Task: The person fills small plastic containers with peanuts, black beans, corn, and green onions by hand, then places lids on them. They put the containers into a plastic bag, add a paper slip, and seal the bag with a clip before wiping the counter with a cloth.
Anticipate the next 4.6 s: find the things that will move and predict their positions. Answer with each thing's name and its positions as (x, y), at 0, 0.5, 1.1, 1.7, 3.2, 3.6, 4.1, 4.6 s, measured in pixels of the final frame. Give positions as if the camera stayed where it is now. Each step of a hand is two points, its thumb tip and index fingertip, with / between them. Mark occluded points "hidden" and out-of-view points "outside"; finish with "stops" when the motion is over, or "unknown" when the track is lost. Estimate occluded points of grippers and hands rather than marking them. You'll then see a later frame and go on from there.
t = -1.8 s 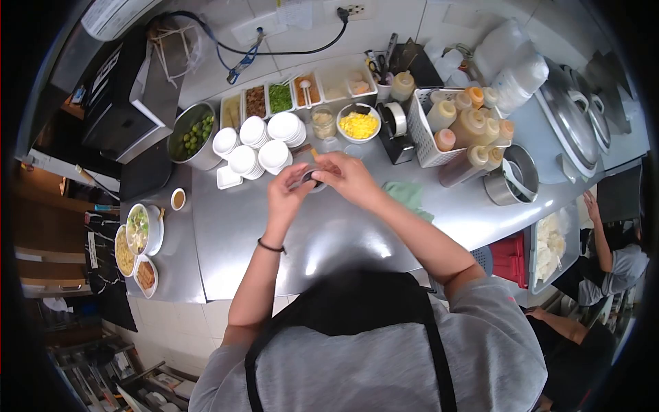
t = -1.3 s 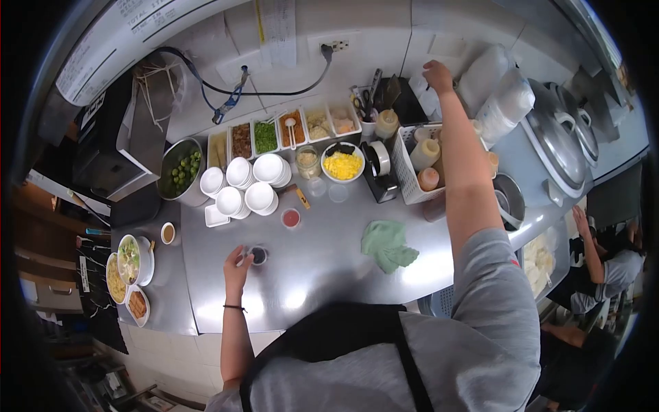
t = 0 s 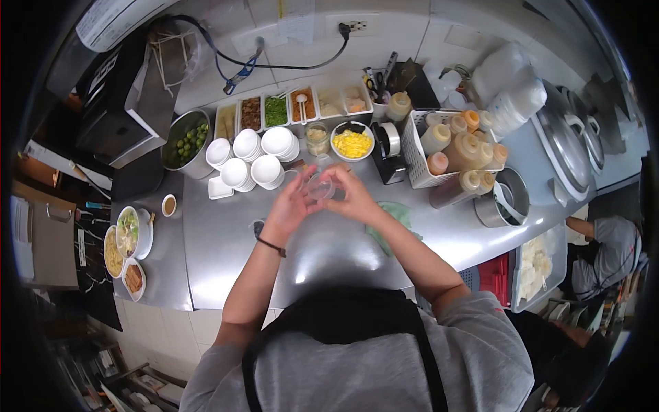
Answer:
small clear cup for yellow topping: (320, 187) (303, 188) (321, 162) (334, 156) stops
left hand: (293, 169)/(314, 163) (286, 175)/(299, 171) (310, 150)/(321, 149) (317, 139)/(332, 139) (316, 140)/(330, 140) (316, 140)/(331, 138) (315, 135)/(333, 138) (309, 134)/(329, 137)
right hand: (326, 192)/(326, 169) (365, 135)/(363, 127) (361, 132)/(361, 126) (347, 144)/(342, 135) (336, 152)/(331, 143) (340, 149)/(335, 141) (335, 151)/(331, 144) (346, 151)/(335, 139)

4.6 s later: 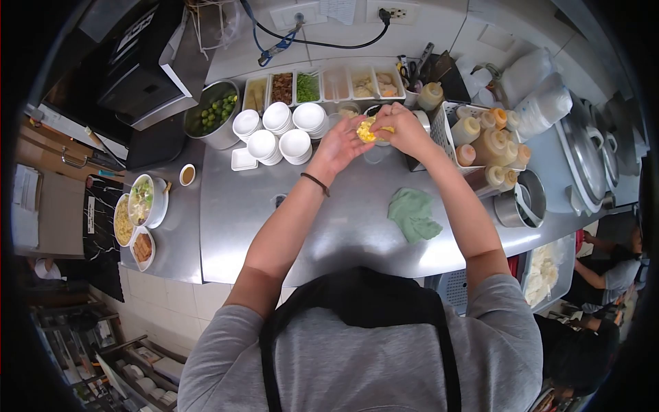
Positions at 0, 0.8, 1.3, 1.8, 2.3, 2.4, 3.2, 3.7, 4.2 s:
small clear cup for yellow topping: (368, 132) (363, 144) (354, 149) (314, 178) (307, 222) stops
small clear cup for green onions and brown topping: hidden hidden hidden hidden hidden hidden (368, 85) (261, 116) (259, 92)
left hand: (346, 110)/(363, 116) (340, 134)/(350, 133) (349, 149)/(346, 137) (307, 178)/(307, 168) (277, 185)/(273, 177) (276, 182)/(272, 174) (325, 125)/(346, 127) (238, 107)/(249, 103) (243, 88)/(250, 86)
right hand: (381, 131)/(372, 119) (360, 154)/(360, 126) (351, 144)/(352, 135) (363, 127)/(366, 120) (465, 58)/(474, 49) (465, 58)/(472, 47) (372, 94)/(377, 68) (324, 68)/(321, 63) (322, 78)/(319, 76)

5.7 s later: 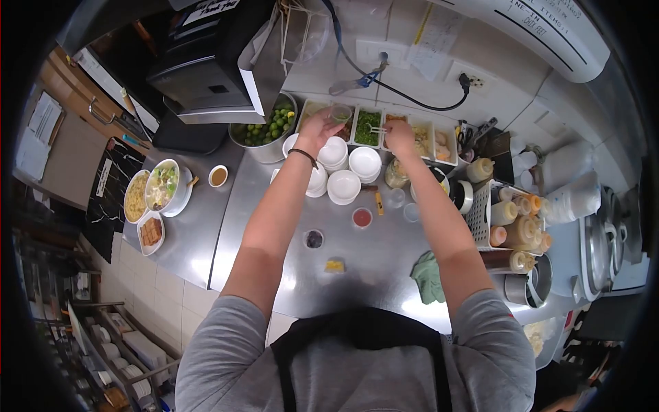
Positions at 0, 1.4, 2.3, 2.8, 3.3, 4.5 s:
small clear cup for green onions and brown topping: (339, 114) (331, 110) (311, 149) (307, 129) (325, 117) (315, 114)
left hand: (329, 105)/(334, 105) (315, 103)/(324, 99) (291, 142)/(306, 138) (290, 123)/(301, 119) (311, 108)/(318, 107) (303, 109)/(311, 108)
right hand: (389, 128)/(385, 125) (386, 131)/(382, 125) (364, 125)/(362, 122) (339, 121)/(337, 116) (339, 105)/(339, 101) (347, 129)/(339, 124)

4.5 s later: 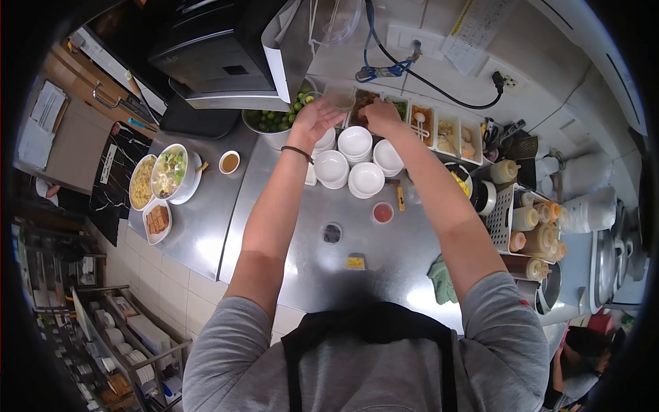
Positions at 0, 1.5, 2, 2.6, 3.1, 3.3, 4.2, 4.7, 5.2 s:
small clear cup for green onions and brown topping: (339, 101) (400, 178) (406, 222) (392, 235) (357, 242) stops
green cloth: (442, 280) (442, 280) (442, 280) (442, 280) (448, 277) (442, 277) (422, 276) stops
left hand: (326, 94)/(334, 94) (382, 171)/(391, 161) (403, 217)/(403, 208) (392, 239)/(392, 224) (360, 235)/(354, 221) (362, 233)/(359, 219) (333, 241)/(336, 224) (372, 251)/(374, 236) (369, 258)/(369, 246)
right hand: (372, 118)/(363, 113) (397, 194)/(405, 163) (403, 240)/(416, 208) (393, 229)/(391, 222) (450, 275)/(452, 269) (447, 282)/(446, 279) (623, 219)/(623, 214) (626, 207)/(628, 206) (629, 195)/(629, 200)

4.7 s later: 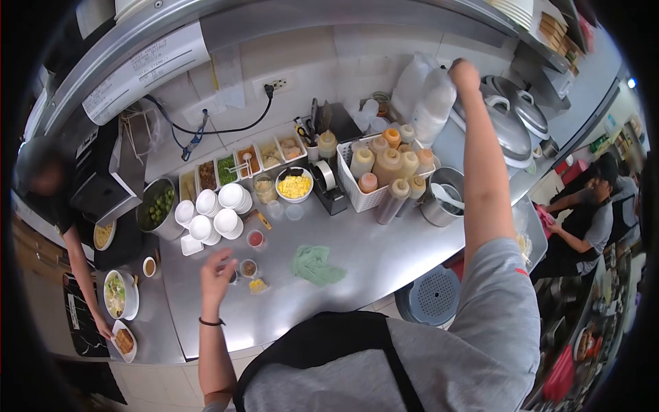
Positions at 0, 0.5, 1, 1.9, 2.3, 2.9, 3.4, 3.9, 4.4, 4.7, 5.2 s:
small clear cup of black beans: (233, 276) (233, 276) (233, 276) (233, 276) (233, 276) (233, 276) (233, 276) (233, 276) (233, 276) (233, 276) (243, 253)
small clear cup for yellow topping: (258, 285) (258, 285) (258, 285) (258, 285) (258, 285) (258, 285) (248, 267) (212, 284) (226, 284) (198, 286) (198, 286)
small clear cup for green onions and brown topping: (248, 268) (248, 268) (248, 268) (248, 268) (248, 268) (248, 268) (234, 277) (216, 288) hidden hidden hidden
clear plastic bag: (445, 74) (440, 71) (440, 90) (228, 234) (175, 286) (161, 299) (175, 293) (179, 293) (175, 292) (180, 295) (178, 287)
left hand: (233, 260)/(230, 250) (238, 267)/(237, 261) (270, 263)/(269, 254) (200, 244)/(207, 232) (157, 299)/(156, 289) (146, 306)/(145, 295) (157, 296)/(157, 287) (168, 297)/(167, 283) (180, 303)/(177, 283) (171, 299)/(164, 277) (170, 303)/(165, 281)
right hand: (452, 67)/(456, 65) (443, 56)/(451, 60) (450, 72)/(453, 65) (246, 218)/(232, 199) (247, 250)/(250, 247) (254, 274)/(257, 272) (247, 258)/(251, 257) (209, 284)/(206, 275) (208, 278)/(205, 277) (182, 282)/(179, 281) (241, 246)/(244, 245)

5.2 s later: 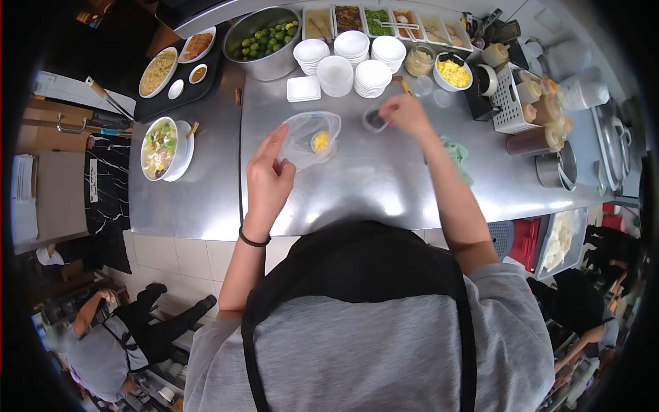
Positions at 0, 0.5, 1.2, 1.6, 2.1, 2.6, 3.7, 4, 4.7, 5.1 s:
small clear cup of black beans: (376, 118) (397, 104) (299, 149) (292, 150) (292, 151) hidden hidden hidden hidden hidden
small clear cup for yellow topping: (320, 142) (320, 142) hidden hidden hidden hidden hidden (378, 172) hidden hidden
clear plastic bag: (311, 139) (310, 142) (313, 128) (309, 128) (293, 132) (267, 155) (337, 156) (393, 152) (425, 95) (458, 121)
left hand: (284, 161)/(289, 126) (283, 164)/(286, 128) (292, 158)/(286, 116) (292, 159)/(287, 114) (276, 163)/(270, 118) (294, 162)/(264, 134) (320, 147)/(333, 135) (401, 137)/(403, 128) (419, 79)/(412, 77) (464, 119)/(465, 108)
right hand: (382, 111)/(383, 110) (396, 102)/(399, 101) (289, 149)/(291, 142) (282, 153)/(285, 145) (291, 142)/(291, 136) (281, 156)/(280, 152) (358, 169)/(363, 166) (420, 128)/(421, 119) (446, 103)/(446, 98) (463, 105)/(457, 108)

